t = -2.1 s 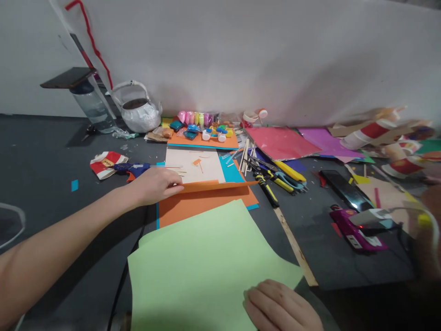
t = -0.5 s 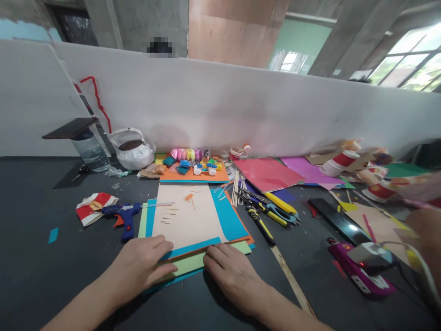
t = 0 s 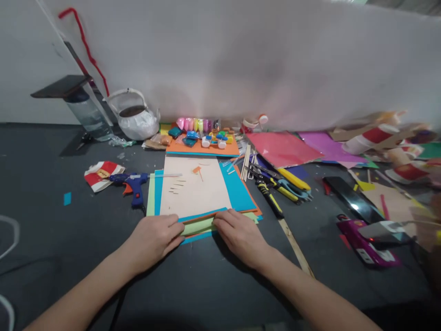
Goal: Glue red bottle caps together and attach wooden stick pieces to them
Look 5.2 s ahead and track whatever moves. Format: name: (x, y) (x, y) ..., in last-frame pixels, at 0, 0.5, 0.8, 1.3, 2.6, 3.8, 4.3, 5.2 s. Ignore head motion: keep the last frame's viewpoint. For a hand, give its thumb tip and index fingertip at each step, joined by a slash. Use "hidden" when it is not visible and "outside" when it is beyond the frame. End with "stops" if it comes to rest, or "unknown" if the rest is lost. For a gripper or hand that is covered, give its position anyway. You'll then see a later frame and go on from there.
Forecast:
light green paper sheet: (198, 227) (198, 224) (196, 233) (204, 238) (201, 235) (207, 233) (206, 231) (208, 229)
left hand: (181, 233)/(178, 235) (172, 235)/(170, 230) (169, 238)/(164, 240) (186, 249)/(176, 249) (176, 245)/(171, 252) (180, 243)/(175, 244) (171, 236)/(174, 235) (181, 234)/(174, 239)
right hand: (217, 225)/(214, 228) (224, 226)/(216, 226) (225, 240)/(220, 240) (226, 219)/(225, 216) (230, 237)/(227, 238) (239, 231)/(234, 232) (237, 225)/(235, 223) (238, 230)/(237, 230)

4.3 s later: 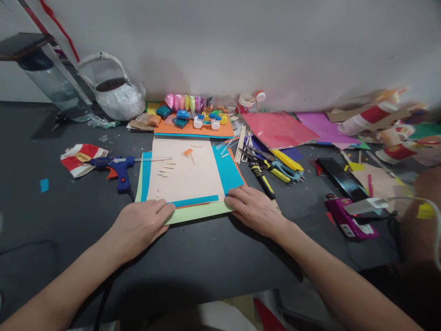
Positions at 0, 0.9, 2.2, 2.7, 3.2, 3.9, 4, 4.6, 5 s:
light green paper sheet: (198, 212) (200, 211) (215, 208) stops
left hand: (162, 218)/(165, 218) (172, 217)/(165, 222) (205, 206)/(197, 213) (205, 208)/(198, 215) (207, 209)/(199, 216) (206, 209)/(199, 216) (206, 209)/(198, 216) (207, 208)/(200, 216) (207, 210)/(204, 214)
right hand: (229, 206)/(227, 204) (230, 211)/(229, 211) (233, 204)/(235, 210) stops

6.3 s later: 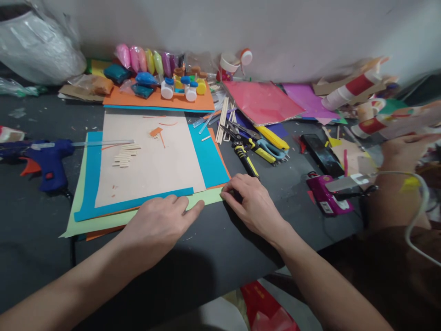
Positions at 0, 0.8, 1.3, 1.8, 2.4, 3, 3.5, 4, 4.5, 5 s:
light green paper sheet: (196, 199) (197, 198) (197, 197) (197, 198) (183, 203) (174, 205) (164, 208) (158, 208) (151, 210) (144, 211)
left hand: (174, 216)/(199, 204) (180, 216)/(199, 205) (179, 214)/(200, 203) (175, 214)/(199, 205) (161, 227)/(184, 210) (156, 216)/(153, 221) (142, 214)/(132, 224) (121, 215)/(111, 226) (97, 220)/(87, 234) (89, 219)/(76, 238)
right hand: (224, 191)/(226, 196) (225, 213)/(212, 201) (216, 219)/(206, 203) (221, 214)/(220, 200) (239, 212)/(233, 200) (221, 201)/(222, 199) (186, 199)/(189, 207) stops

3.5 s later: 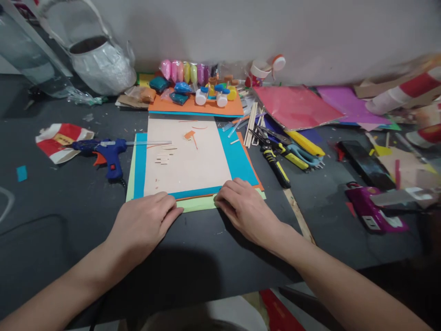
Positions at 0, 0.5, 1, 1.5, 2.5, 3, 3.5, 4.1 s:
light green paper sheet: (197, 204) (192, 204) (186, 205) (181, 205) (193, 201) (194, 201) (180, 206) (195, 205)
left hand: (179, 207)/(169, 215) (162, 206)/(153, 214) (145, 208)/(136, 218) (138, 206)/(128, 220) (127, 215)/(130, 220) (128, 215)/(130, 220) (127, 215)/(128, 216) (184, 208)/(182, 212)
right hand: (218, 198)/(220, 206) (218, 196)/(221, 205) (217, 197)/(221, 204) (216, 197)/(221, 203) (131, 290)/(129, 228) (142, 293)/(142, 224) (203, 208)/(200, 205) (205, 200)/(206, 207)

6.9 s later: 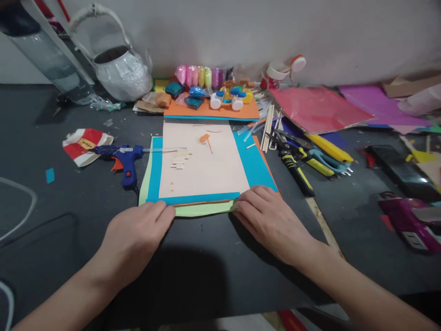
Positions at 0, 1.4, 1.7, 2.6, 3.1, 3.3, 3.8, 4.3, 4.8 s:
light green paper sheet: (205, 210) (196, 209) (194, 208) (194, 208) (194, 209) (193, 208) (209, 203) stops
left hand: (166, 215)/(165, 223) (152, 208)/(147, 217) (149, 210)/(143, 219) (148, 210)/(143, 220) (145, 214)/(148, 217) (131, 228)/(148, 219) (128, 236)/(148, 221) (124, 242)/(137, 242) (123, 242)/(145, 226)
right hand: (235, 209)/(236, 213) (229, 204)/(234, 210) (221, 207)/(228, 209) (217, 202)/(224, 207) (218, 201)/(223, 206) (221, 201)/(223, 202) (158, 267)/(151, 223) (139, 284)/(146, 218) (148, 295)/(153, 218)

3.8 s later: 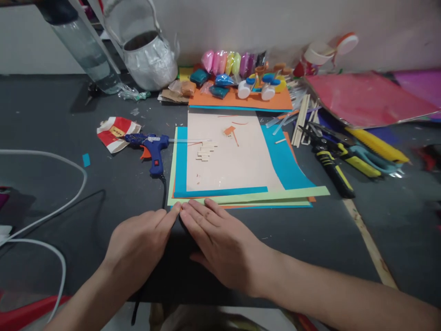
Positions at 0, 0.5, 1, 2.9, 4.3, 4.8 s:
light green paper sheet: (236, 198) (235, 200) (234, 200) (238, 205) (227, 206) (236, 206)
left hand: (156, 223)/(172, 210) (152, 228)/(162, 229) (152, 227)/(169, 214) (193, 223)/(196, 206) unknown
right hand: (186, 255)/(179, 213) (169, 267)/(174, 207) (176, 279)/(181, 208) (300, 261)/(306, 199) (251, 280)/(241, 209) (273, 242)/(262, 203)

